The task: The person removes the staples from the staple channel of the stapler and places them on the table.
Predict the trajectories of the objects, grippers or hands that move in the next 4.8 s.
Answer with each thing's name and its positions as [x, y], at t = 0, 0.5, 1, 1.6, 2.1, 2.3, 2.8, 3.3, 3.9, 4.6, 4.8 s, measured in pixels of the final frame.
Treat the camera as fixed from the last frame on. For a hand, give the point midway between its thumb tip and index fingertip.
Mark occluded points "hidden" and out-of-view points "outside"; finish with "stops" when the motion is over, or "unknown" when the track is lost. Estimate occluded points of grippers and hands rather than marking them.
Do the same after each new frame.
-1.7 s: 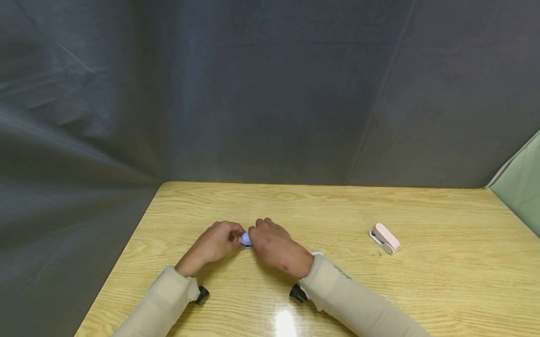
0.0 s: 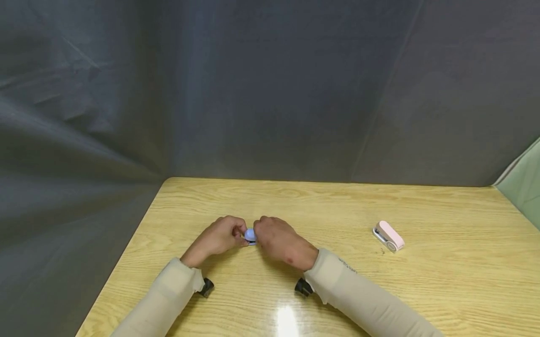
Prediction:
small blue stapler: [251, 236] [253, 235] [256, 235] [259, 235] [261, 234] [263, 234] [263, 235] [266, 234] [267, 235] [262, 237] [259, 238]
right hand: [268, 239] [267, 239] [269, 237] [271, 235] [273, 234] [274, 233] [276, 234] [279, 233] [279, 231] [269, 221] [263, 222]

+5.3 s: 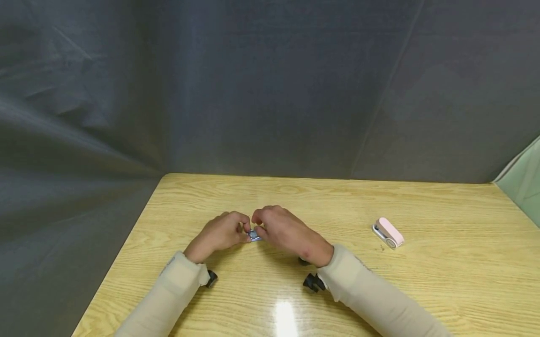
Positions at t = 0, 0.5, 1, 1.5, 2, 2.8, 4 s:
right hand: [260, 226] [265, 234] [265, 236] [269, 237] [264, 236] stops

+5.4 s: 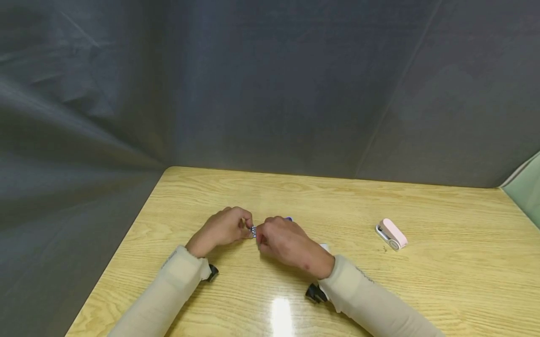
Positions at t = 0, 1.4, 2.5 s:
small blue stapler: [255, 231] [269, 226] [272, 228]
right hand: [268, 245] [273, 254] [279, 250]

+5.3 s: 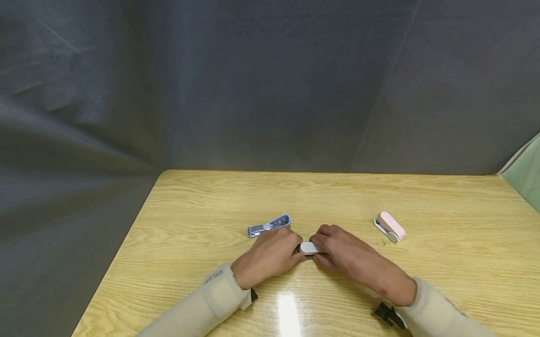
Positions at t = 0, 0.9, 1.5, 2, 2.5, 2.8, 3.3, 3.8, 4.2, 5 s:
white and gray stapler: [310, 249] [311, 250] [314, 248] [316, 249] [318, 248] [320, 249] [324, 250] [323, 250] [319, 251] [312, 252]
right hand: [320, 253] [319, 253] [321, 253] [325, 250] [328, 247] [331, 248] [337, 248] [337, 231] [329, 238] [323, 246]

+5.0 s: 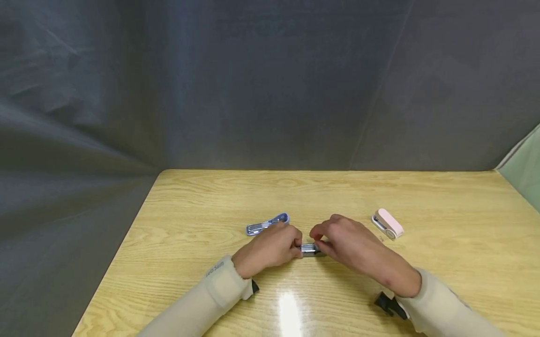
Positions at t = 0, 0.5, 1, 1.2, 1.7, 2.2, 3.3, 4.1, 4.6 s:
right hand: [322, 243] [324, 248] [326, 250] [325, 250] [324, 248] [323, 243] [322, 248] [323, 251] [322, 254]

